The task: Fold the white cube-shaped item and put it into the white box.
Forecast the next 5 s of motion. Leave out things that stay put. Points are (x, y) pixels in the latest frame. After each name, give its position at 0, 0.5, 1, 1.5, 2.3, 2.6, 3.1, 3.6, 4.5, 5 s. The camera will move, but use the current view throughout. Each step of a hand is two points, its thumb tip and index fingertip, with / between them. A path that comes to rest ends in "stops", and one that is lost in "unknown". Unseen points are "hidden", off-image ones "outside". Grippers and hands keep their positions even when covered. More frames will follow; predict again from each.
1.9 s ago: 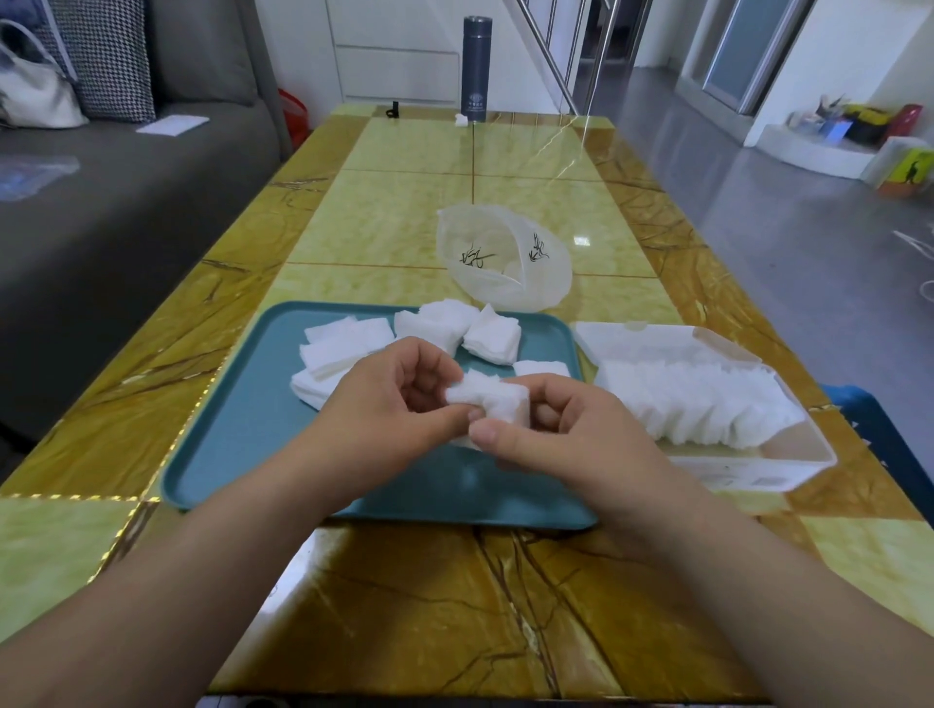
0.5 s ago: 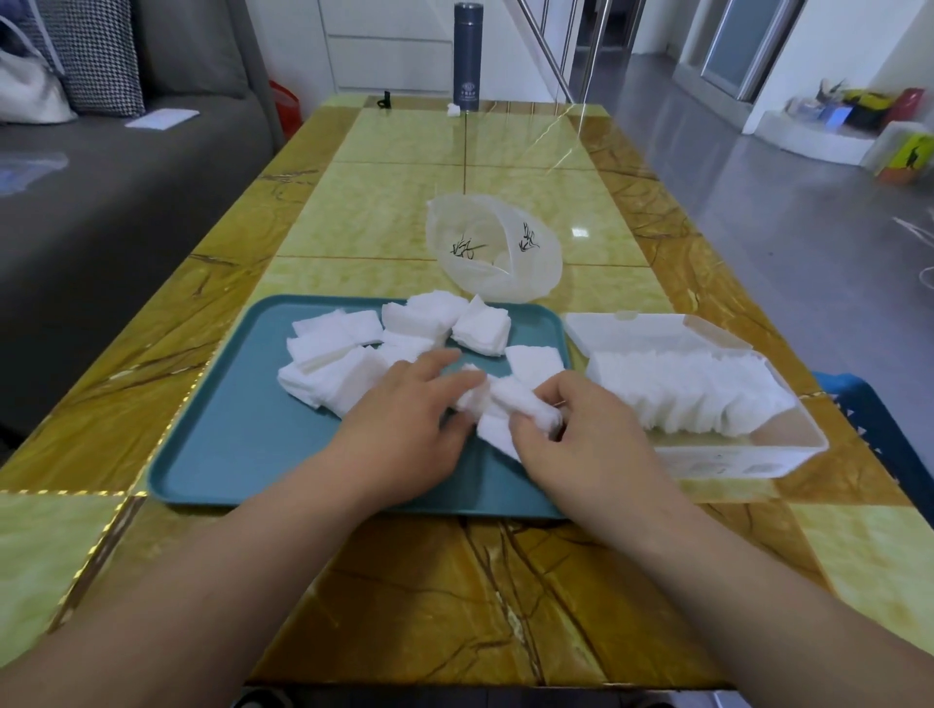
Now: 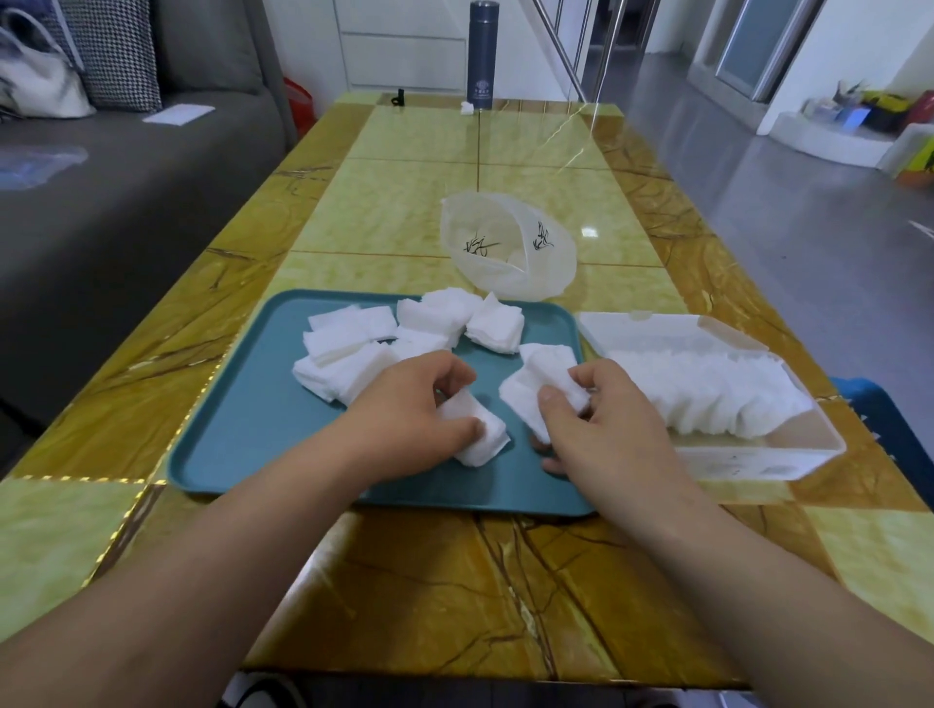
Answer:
white folded cotton pad stack: (543, 391) (532, 392) (521, 381) (513, 388) (484, 405) (485, 404) (483, 404) (476, 402) (503, 387) (655, 369)
white folded cotton pad: (476, 428) (462, 425) (483, 411) (493, 426) (485, 427) (489, 428) (487, 429) (481, 425) (507, 404) (649, 384)
left hand: (479, 424)/(477, 385) (459, 430)/(459, 408) (478, 420)/(478, 379) (483, 436)/(487, 359) (489, 447)/(467, 413) (495, 458)/(470, 411) (491, 452)/(476, 409) (486, 440)/(473, 409) (504, 418)/(501, 392) (634, 387)/(638, 358)
right hand: (542, 381)/(554, 382) (526, 393)/(537, 391) (512, 409)/(509, 388) (517, 417)/(499, 389) (523, 430)/(512, 387) (529, 422)/(529, 387) (532, 420)/(526, 395) (532, 452)/(506, 399) (493, 445)/(507, 356) (640, 395)/(646, 390)

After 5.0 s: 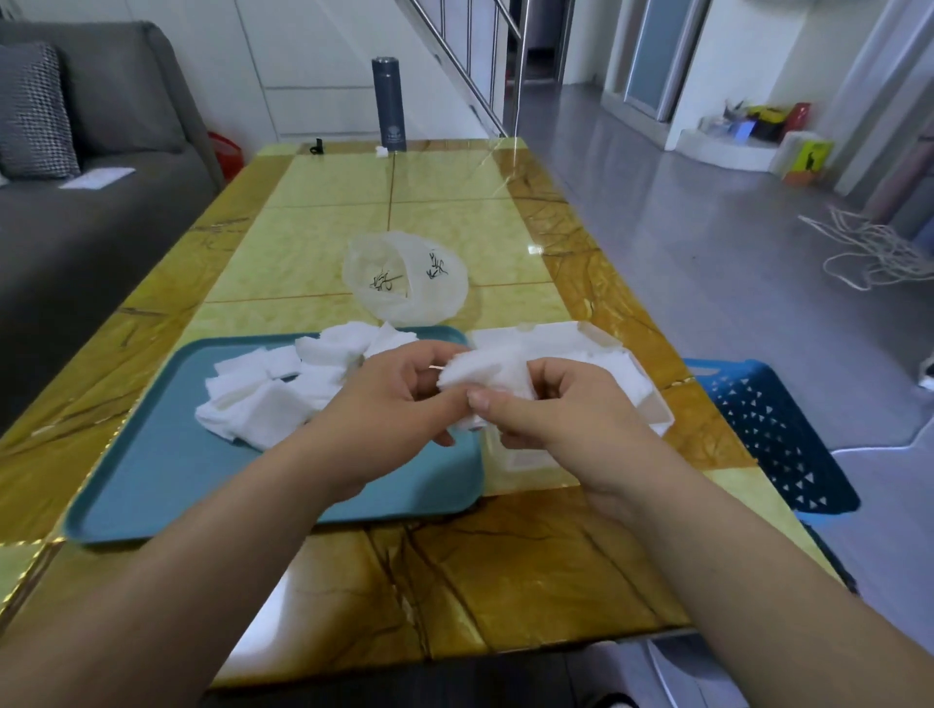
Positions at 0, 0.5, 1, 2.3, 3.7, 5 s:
white folded cotton pad stack: (487, 375) (536, 401) (519, 432) (535, 424) stops
white folded cotton pad: (487, 388) (533, 413) hidden hidden hidden hidden
white folded cotton pad: (434, 377) (434, 377) (434, 377) (355, 470) (350, 427) (361, 385)
white folded cotton pad: (251, 375) (251, 375) (251, 375) (251, 375) (251, 375) (283, 421)
left hand: (477, 392)/(483, 367) (503, 407)/(482, 375) (502, 407)/(482, 388) (358, 477)/(344, 449) (359, 442)/(351, 418) (283, 434)/(286, 401)
right hand: (473, 398)/(487, 394) (531, 403)/(579, 411) (513, 408)/(553, 430) (393, 442)/(372, 417) (366, 434)/(357, 393) (368, 390)/(360, 380)

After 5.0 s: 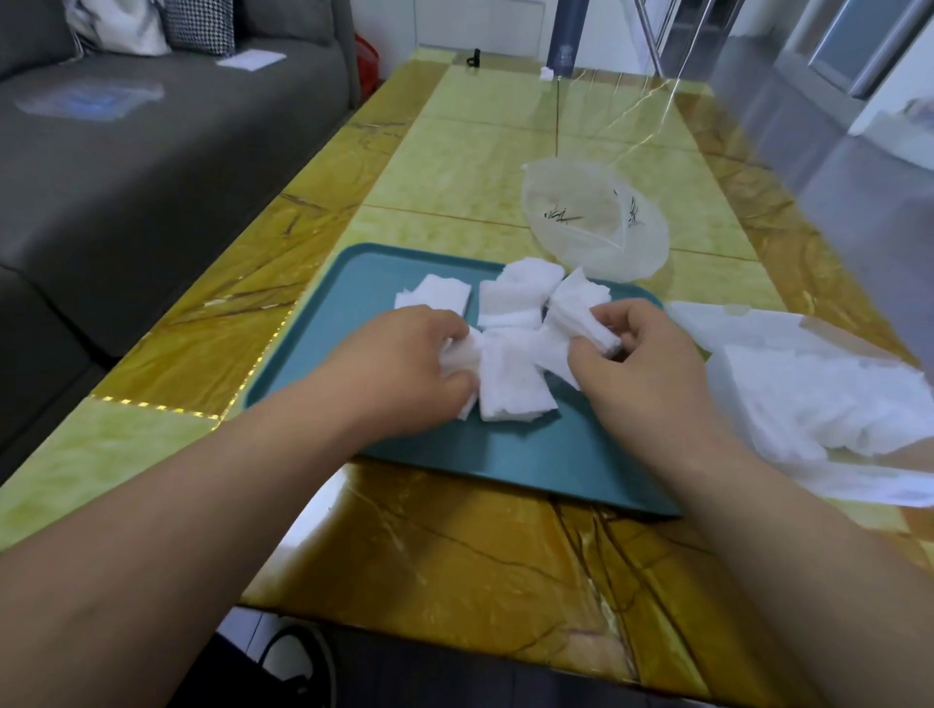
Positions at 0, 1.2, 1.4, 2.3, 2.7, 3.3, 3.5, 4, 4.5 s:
white folded cotton pad: (576, 336) (574, 343) (585, 338) (610, 404) (628, 390) (609, 381) (615, 379) (628, 375) (634, 369)
white folded cotton pad: (458, 353) (557, 381) (564, 371) (598, 414) (617, 398) (600, 388) (606, 387) (617, 383) (622, 377)
white folded cotton pad stack: (515, 387) (515, 387) (515, 387) (547, 394) (558, 397) (545, 403) (546, 389) (554, 368) (546, 313)
thin white cotton sheet: hidden hidden hidden hidden hidden hidden hidden (582, 383) (556, 369)
left hand: (470, 369)/(469, 332) (553, 382)/(542, 358) (562, 376)/(542, 352) (613, 428)/(588, 419) (553, 415)/(553, 358) (525, 395)/(529, 358) (518, 380)/(522, 370) (542, 378)/(539, 357) (534, 330)/(527, 302)
right hand: (580, 343)/(583, 330) (587, 370)/(572, 338) (594, 368)/(576, 331) (632, 421)/(631, 352) (625, 404)/(647, 363) (604, 391)/(633, 338) (608, 390)/(622, 353) (618, 388)/(626, 358) (630, 373)/(646, 347)

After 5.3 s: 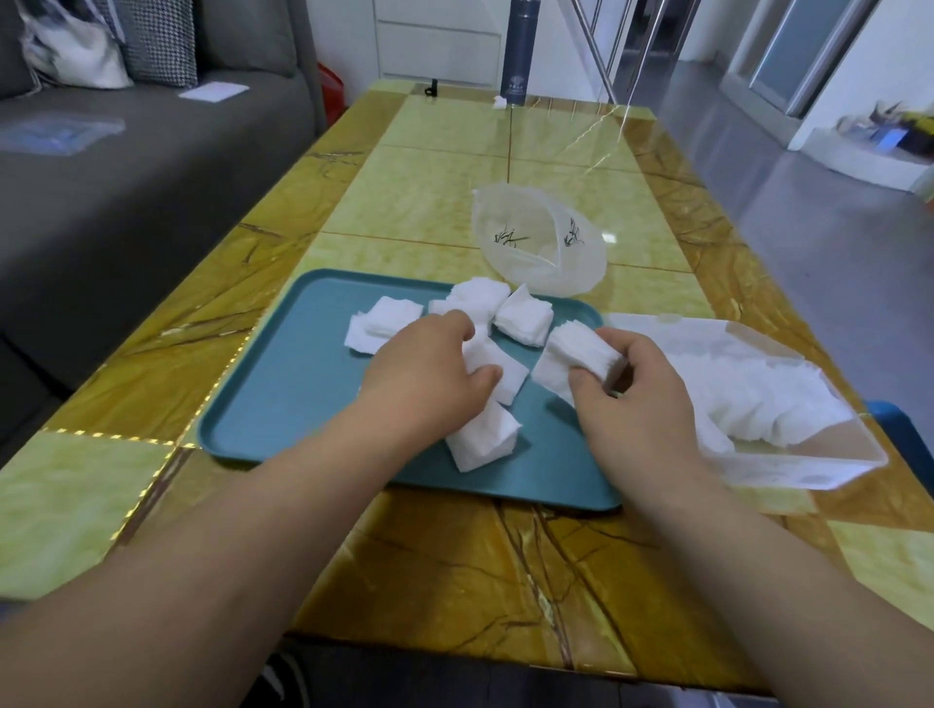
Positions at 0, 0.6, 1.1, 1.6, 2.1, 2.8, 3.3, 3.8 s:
white folded cotton pad: (576, 361) (579, 363) (559, 364) (556, 361) (537, 363) (539, 370) (537, 364) (539, 375)
thin white cotton sheet: (496, 368) (495, 351) (538, 370) (535, 367) (535, 370) (539, 372) (537, 364) (539, 376)
left hand: (496, 361)/(471, 328) (479, 354)/(483, 345) (514, 373)/(514, 366) (514, 376)/(504, 370) (524, 384)/(495, 362) (509, 372)/(516, 363) (493, 359)/(498, 363) (507, 375)/(522, 366)
right hand: (577, 364)/(589, 331) (578, 366)/(591, 336) (541, 391)/(549, 347) (544, 382)/(551, 344) (530, 385)/(539, 342) (567, 361)/(570, 357) (582, 356)/(585, 356) (560, 369)/(570, 367)

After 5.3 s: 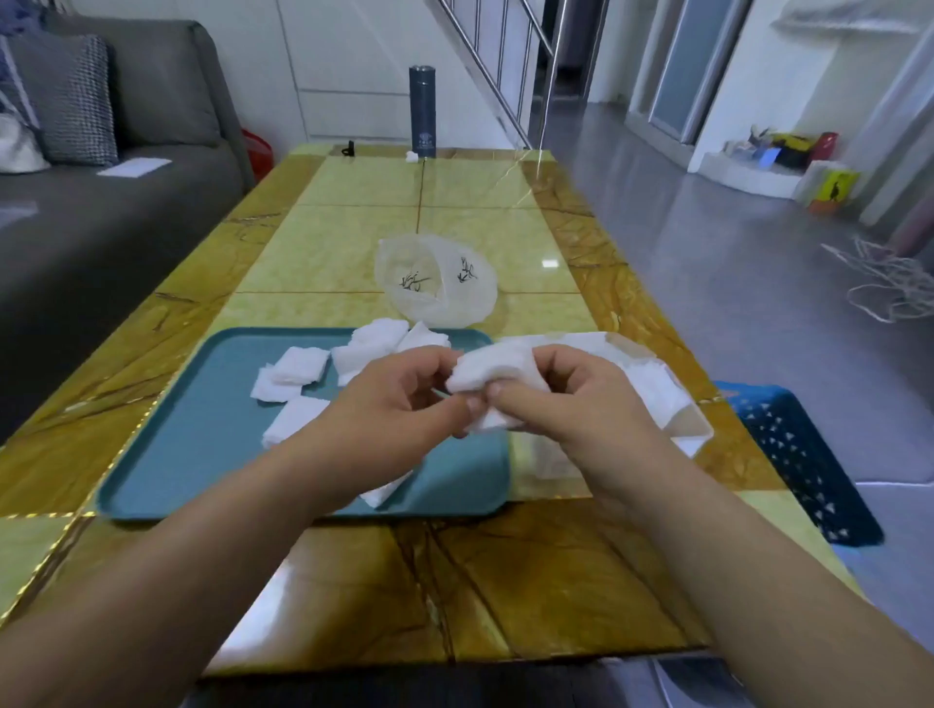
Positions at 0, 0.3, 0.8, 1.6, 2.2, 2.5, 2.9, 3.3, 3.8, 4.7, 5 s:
white folded cotton pad: (496, 377) (652, 377) (608, 408) (593, 418) hidden hidden hidden hidden hidden hidden hidden
white folded cotton pad stack: (384, 489) (384, 489) (384, 489) (384, 489) (384, 489) (384, 489) (372, 466) (372, 468) (367, 418) (400, 414) (385, 416)
thin white cotton sheet: (493, 382) (649, 383) (602, 414) (587, 419) hidden hidden hidden hidden hidden hidden hidden
white plastic box with lid: (620, 397) (620, 397) (599, 411) (612, 408) (613, 406) (591, 408) (611, 401) stops
left hand: (482, 397)/(489, 383) (550, 387)/(529, 357) (591, 421)/(531, 370) (577, 412)/(514, 366) (556, 410)/(554, 421) (504, 418)/(513, 413) (372, 454)/(351, 432) (385, 467)/(365, 457) (372, 424)/(362, 412) (379, 434)/(387, 423) (377, 419)/(375, 407)
right hand: (491, 391)/(496, 370) (637, 384)/(667, 400) (604, 406)/(660, 405) (578, 414)/(641, 432) (577, 412)/(597, 436) (568, 361)/(582, 392) (403, 444)/(406, 447) (368, 453)/(381, 454) (371, 422)/(367, 408) (433, 406)/(415, 394) (414, 415)/(389, 395)

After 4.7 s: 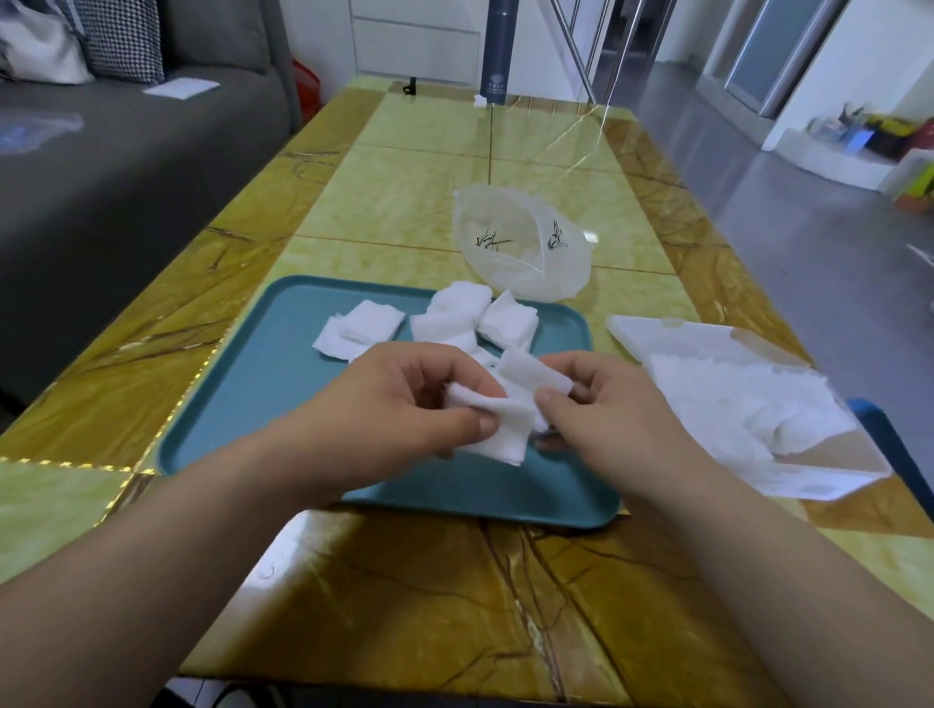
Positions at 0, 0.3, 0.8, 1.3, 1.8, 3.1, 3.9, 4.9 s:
white folded cotton pad stack: (511, 403) (494, 404) (495, 409) (485, 413) (482, 405) (482, 459) stops
white folded cotton pad: (442, 330) (442, 330) (442, 330) (442, 330) (442, 330) (518, 380) (502, 361) (496, 371)
white folded cotton pad: (460, 374) (460, 374) (460, 374) (460, 374) (460, 374) (461, 393) (484, 389) (493, 383)
left hand: (485, 424)/(497, 413) (480, 405)/(479, 391) (491, 427)/(479, 384) (492, 431)/(475, 419) (485, 418)/(477, 419) (454, 392)/(442, 354) (468, 396)/(472, 342) (485, 403)/(475, 387)
right hand: (537, 394)/(519, 378) (519, 403)/(492, 377) (514, 418)/(492, 396) (508, 395)/(513, 353) (515, 377)/(492, 363) (518, 385)/(516, 374) (508, 390)/(499, 360) (513, 394)/(497, 355)

